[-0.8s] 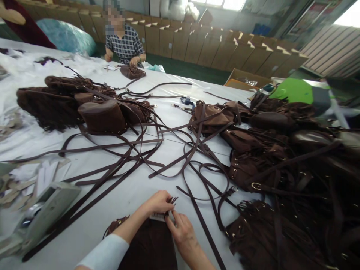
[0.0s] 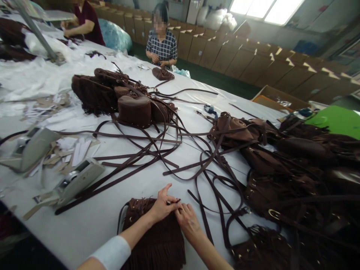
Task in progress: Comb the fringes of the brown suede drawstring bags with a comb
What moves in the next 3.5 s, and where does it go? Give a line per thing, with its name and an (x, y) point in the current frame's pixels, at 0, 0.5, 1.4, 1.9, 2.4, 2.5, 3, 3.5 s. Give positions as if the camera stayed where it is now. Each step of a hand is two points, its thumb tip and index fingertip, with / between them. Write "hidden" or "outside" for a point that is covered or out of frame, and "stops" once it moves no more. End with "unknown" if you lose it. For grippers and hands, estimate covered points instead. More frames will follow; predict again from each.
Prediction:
pale plastic comb: (177, 206) (177, 193) (182, 215) (173, 206) (168, 194) (167, 191) (170, 204) (204, 192)
brown suede fringed drawstring bag: (153, 234) (150, 236) (144, 240) (148, 236) (144, 229) (143, 226) (143, 229) (142, 233)
right hand: (180, 209)/(174, 204) (187, 200)/(179, 192) (186, 228)/(184, 218) (181, 211)/(172, 201) unknown

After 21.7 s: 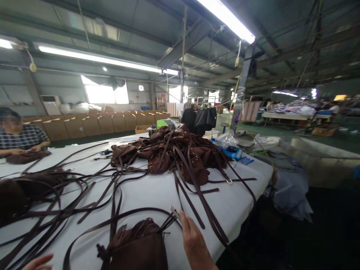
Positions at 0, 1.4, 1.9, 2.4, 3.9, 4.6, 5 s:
pale plastic comb: (177, 217) hidden outside (170, 248) (163, 237) (175, 221) (194, 249)
brown suede fringed drawstring bag: (137, 251) outside outside outside (130, 263) (133, 257) outside

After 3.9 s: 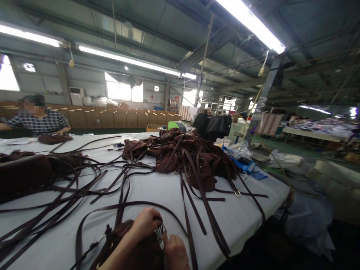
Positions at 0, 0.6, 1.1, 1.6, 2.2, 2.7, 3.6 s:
pale plastic comb: (164, 234) (177, 222) (194, 253) (147, 267) (159, 246) (158, 236) (167, 215)
brown suede fringed drawstring bag: (134, 249) (136, 245) outside outside outside (105, 264) (133, 253)
left hand: (159, 220)/(161, 222) (165, 233)/(165, 233) outside (128, 268)/(129, 264) (134, 266)/(138, 264) (145, 231)/(147, 240) (164, 223)/(162, 209)
right hand: (172, 243)/(163, 233) (183, 232)/(176, 227) (188, 240)/(185, 246) outside/(148, 264) (173, 258)/(162, 238) (172, 245)/(162, 232) (176, 225)/(168, 212)

